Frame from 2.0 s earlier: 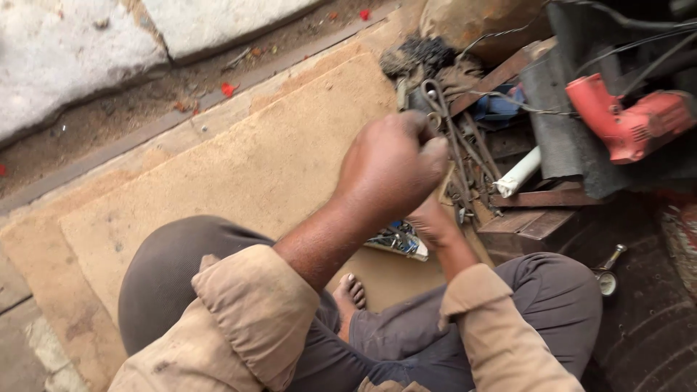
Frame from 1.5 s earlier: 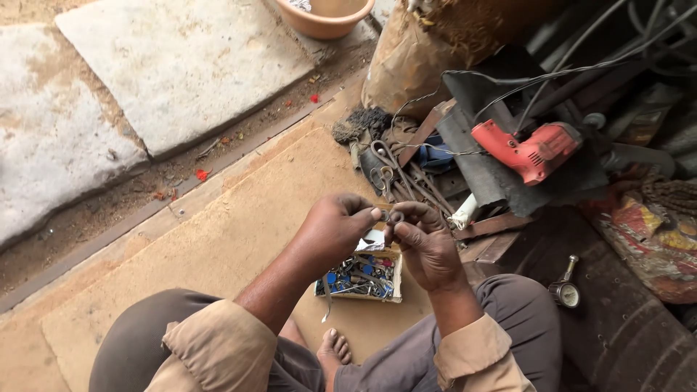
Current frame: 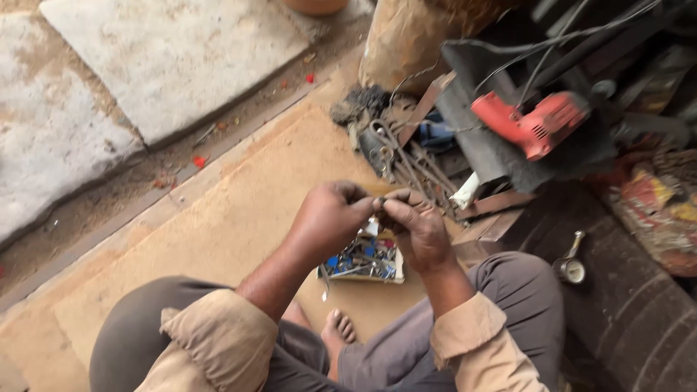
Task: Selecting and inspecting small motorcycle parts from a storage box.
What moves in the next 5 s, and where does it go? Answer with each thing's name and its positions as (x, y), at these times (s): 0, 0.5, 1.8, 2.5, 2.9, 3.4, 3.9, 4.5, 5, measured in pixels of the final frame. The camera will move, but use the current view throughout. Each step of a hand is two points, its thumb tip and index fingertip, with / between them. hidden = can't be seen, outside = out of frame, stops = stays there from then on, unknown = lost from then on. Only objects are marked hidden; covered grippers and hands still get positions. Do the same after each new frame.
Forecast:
thin curved metal lever: (377, 204) (376, 189) (363, 184) stops
left hand: (374, 203)/(369, 209) (373, 191)/(365, 197) (356, 188)/(352, 192) stops
right hand: (395, 202)/(387, 202) (329, 260)/(333, 245) (387, 237)/(384, 233) (366, 267)/(362, 271) (341, 275)/(336, 273) (342, 261)/(341, 250) (369, 268)/(355, 260) (355, 260)/(350, 251) (349, 257)/(352, 243)

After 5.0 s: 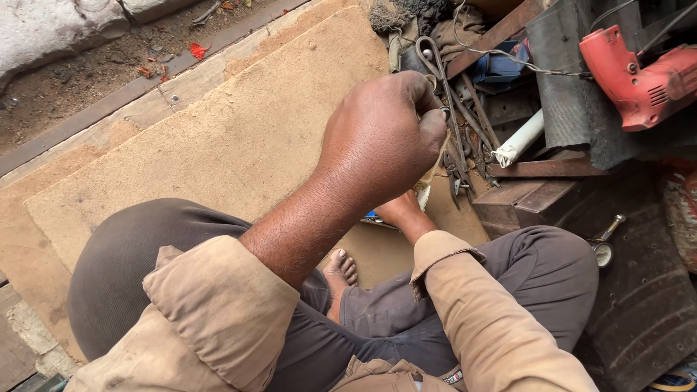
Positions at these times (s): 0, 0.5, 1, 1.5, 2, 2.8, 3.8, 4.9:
thin curved metal lever: (444, 112) (441, 111) (441, 112) (441, 114) (433, 128) (424, 145) (423, 160) (402, 149)
silver bolt: hidden hidden hidden hidden (440, 148) (440, 142) (437, 164) (422, 147)
left hand: (432, 117)/(426, 115) (429, 117)/(422, 117) (429, 117)/(421, 117) (430, 120)/(419, 122) (431, 145)/(411, 140) (417, 135)/(406, 144) (427, 166)/(406, 159) (418, 151)/(396, 149)
right hand: (366, 193)/(371, 178) (353, 203)/(358, 184) (359, 197)/(366, 180) (357, 198)/(364, 176) (437, 164)/(433, 151) (436, 156)/(436, 142) (514, 127)/(429, 109) (441, 149)/(427, 139)

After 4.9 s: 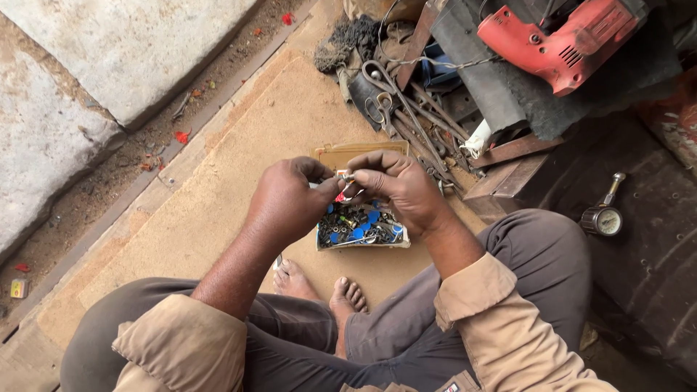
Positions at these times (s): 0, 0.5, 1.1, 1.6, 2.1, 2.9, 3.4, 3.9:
thin curved metal lever: (327, 184) (326, 180) (340, 174) (335, 171) (337, 171) (340, 169) (339, 169) (345, 172)
silver bolt: (345, 176) (352, 171) stops
right hand: (362, 174)/(350, 167) (368, 174)/(363, 178) (343, 238)/(336, 234) (342, 229)/(338, 224) (345, 238)/(340, 223) (345, 235)/(345, 216) (348, 235)/(348, 212) (350, 228)/(353, 198)

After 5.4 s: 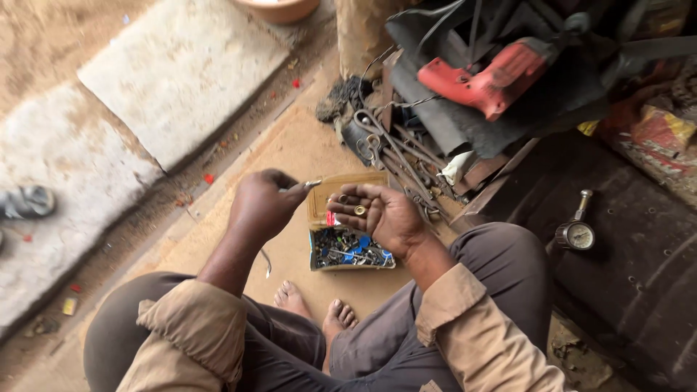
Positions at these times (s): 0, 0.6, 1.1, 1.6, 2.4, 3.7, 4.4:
thin curved metal lever: (303, 186) (278, 188) (244, 194) (257, 195) (279, 212) (265, 208) (263, 206)
silver bolt: (314, 183) (294, 184) (261, 188) (270, 195) (288, 211) (274, 210) (271, 209)
small metal nuts: (358, 210) (367, 211) (373, 211) (363, 215) hidden hidden hidden
left hand: (308, 188)/(294, 191) (289, 190)/(274, 193) (253, 193)/(240, 196) (255, 197)/(249, 199) (273, 216)/(271, 212) (260, 214)/(254, 212) (253, 215)/(249, 210)
right hand: (370, 184)/(347, 190) (366, 194)/(359, 191) (380, 190)/(360, 197) (364, 216)/(356, 209) (357, 229)/(351, 230) (346, 252)/(345, 245) (339, 251)/(347, 249)

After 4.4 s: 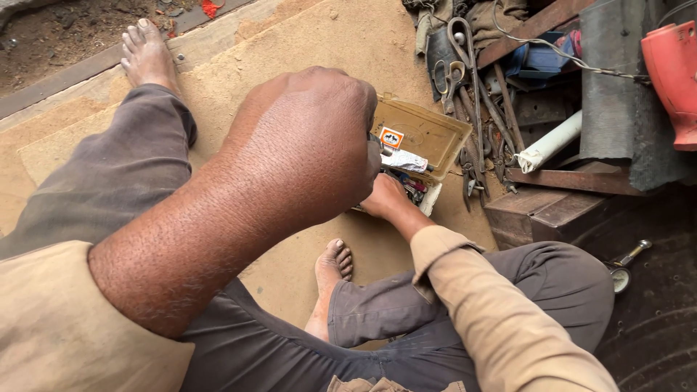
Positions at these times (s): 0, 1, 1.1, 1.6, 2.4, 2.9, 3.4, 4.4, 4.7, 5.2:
left hand: (354, 147)/(343, 133) (357, 148)/(341, 131) (358, 148)/(343, 128) (352, 147)/(340, 134) (351, 145)/(337, 127) (350, 144)/(338, 125) (361, 147)/(343, 133) (350, 141)/(332, 132) (342, 144)/(329, 127) (346, 142)/(330, 126)
right hand: (355, 189)/(361, 187) (395, 195)/(397, 182) (394, 198)/(391, 184) (392, 196)/(396, 178) (416, 210)/(394, 196) (418, 212)/(402, 185) (439, 207)/(422, 192) (422, 208)/(414, 189) (417, 216)/(390, 198) (424, 203)/(413, 185)

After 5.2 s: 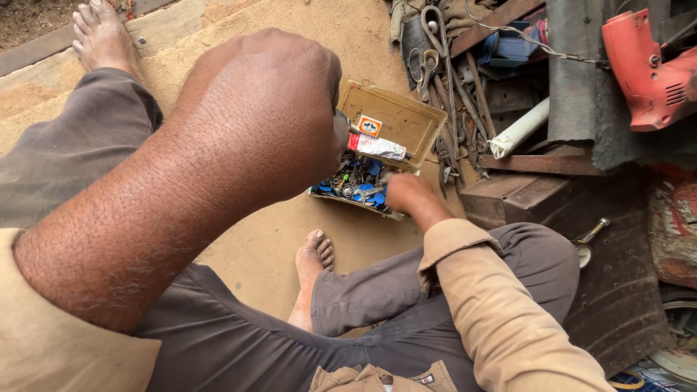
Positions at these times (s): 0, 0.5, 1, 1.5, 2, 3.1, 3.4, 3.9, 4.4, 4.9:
slim metal pin: hidden hidden hidden hidden hidden hidden (368, 193) (374, 201) (374, 181) (368, 177)
left hand: (323, 124)/(305, 108) (327, 128)/(307, 116) (323, 127)/(308, 117) (319, 123)/(306, 113) (324, 127)/(305, 111) (316, 130)/(307, 111) (313, 125)/(308, 108) (316, 125)/(302, 111) (322, 135)/(305, 122) (324, 131)/(308, 124)
right hand: (400, 189)/(389, 172) (409, 188)/(396, 170) (385, 206)/(359, 179) (393, 186)/(383, 171) (377, 186)/(371, 179) (388, 191)/(380, 187) (388, 196)/(385, 191) (391, 198)/(389, 192) (386, 179)/(383, 177) (386, 177)/(378, 174)

